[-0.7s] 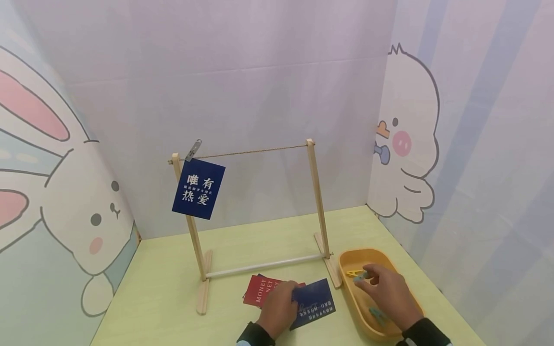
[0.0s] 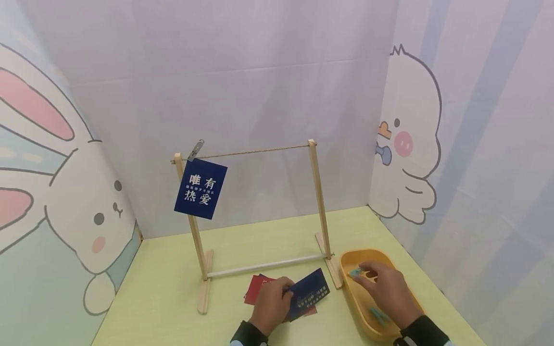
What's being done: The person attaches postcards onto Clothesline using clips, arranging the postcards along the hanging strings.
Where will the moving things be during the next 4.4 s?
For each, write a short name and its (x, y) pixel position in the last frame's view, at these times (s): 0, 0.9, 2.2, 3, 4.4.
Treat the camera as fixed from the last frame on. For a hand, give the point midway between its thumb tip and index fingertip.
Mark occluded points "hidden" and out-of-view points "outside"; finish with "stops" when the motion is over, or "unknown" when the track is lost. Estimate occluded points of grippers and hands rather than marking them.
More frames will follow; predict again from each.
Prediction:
blue postcard with small white text: (306, 294) (294, 282) (276, 260) (266, 244) (245, 215)
bright turquoise clip: (356, 273) (344, 267) (318, 243) (303, 223) (271, 190)
left hand: (296, 289) (283, 277) (264, 259) (253, 245) (229, 219)
right hand: (358, 272) (348, 265) (323, 244) (311, 225) (278, 190)

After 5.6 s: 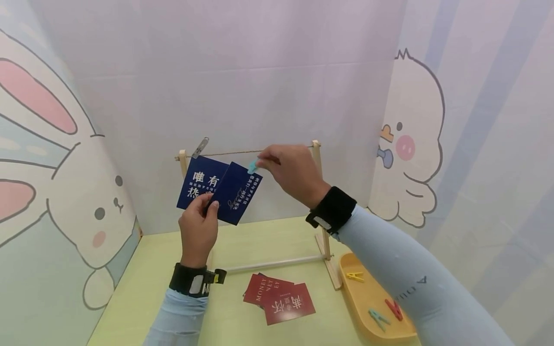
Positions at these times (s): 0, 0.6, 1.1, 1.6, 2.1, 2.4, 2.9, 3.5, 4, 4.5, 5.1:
blue postcard with small white text: (235, 193) (233, 189) (231, 186) stops
bright turquoise clip: (253, 166) (242, 157) (236, 149) (230, 149) stops
left hand: (219, 198) (216, 193) (215, 191) stops
right hand: (261, 164) (251, 151) (243, 141) (238, 140) stops

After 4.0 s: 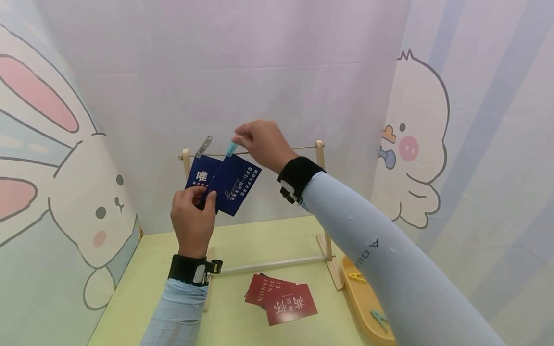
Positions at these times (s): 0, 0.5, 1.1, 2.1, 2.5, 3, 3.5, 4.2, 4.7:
left hand: (213, 191) (213, 193) (216, 194) (230, 198) (238, 204) (250, 210) (259, 218) (275, 232) (286, 242)
right hand: (238, 138) (238, 137) (240, 137) (252, 147) (259, 158) (273, 170) (288, 185) (305, 207) (319, 223)

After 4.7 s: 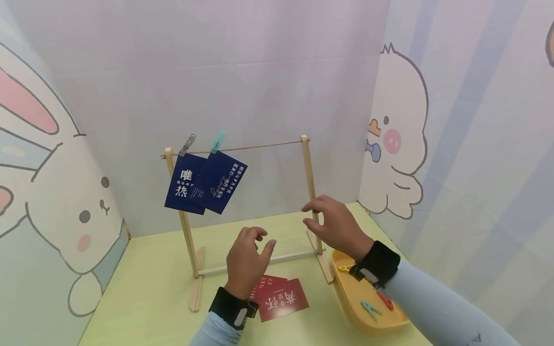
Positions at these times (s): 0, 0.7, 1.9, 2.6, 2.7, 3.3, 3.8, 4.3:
left hand: (274, 237) (290, 249) (309, 270) (323, 285) (325, 288) (344, 299) (360, 318) (365, 332)
right hand: (306, 217) (324, 234) (344, 260) (354, 279) (356, 282) (362, 295) (367, 304) (368, 308)

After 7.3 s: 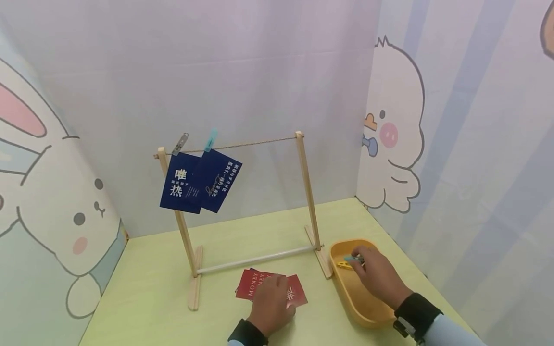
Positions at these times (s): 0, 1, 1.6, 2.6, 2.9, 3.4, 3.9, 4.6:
muted teal clip: (353, 259) (348, 261) (348, 260) (344, 255) (341, 255) (337, 254) (332, 251) (324, 247)
red postcard with Chinese characters: (285, 294) (285, 293) (285, 294) (286, 298) (285, 299) (285, 299) (282, 297) (281, 281)
left hand: (294, 293) (287, 294) (285, 297) (284, 300) (284, 302) (286, 300) (280, 289) (275, 274)
right hand: (353, 259) (347, 262) (342, 260) (339, 257) (335, 257) (334, 256) (331, 254) (325, 250)

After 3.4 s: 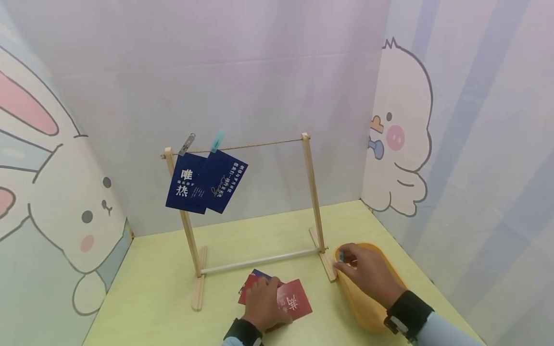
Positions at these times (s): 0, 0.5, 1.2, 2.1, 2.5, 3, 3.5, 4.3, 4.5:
muted teal clip: (342, 257) (336, 254) (329, 250) (317, 238) (311, 231) (306, 223) (298, 212) (285, 195) (280, 191)
red postcard with Chinese characters: (289, 302) (286, 299) (286, 283) (279, 257) (276, 248) (271, 237) (267, 222) (258, 206) (254, 202)
left hand: (290, 302) (283, 290) (278, 276) (272, 252) (268, 245) (263, 234) (257, 222) (247, 206) (244, 202)
right hand: (339, 259) (335, 257) (329, 253) (317, 241) (313, 236) (307, 227) (298, 217) (288, 199) (284, 193)

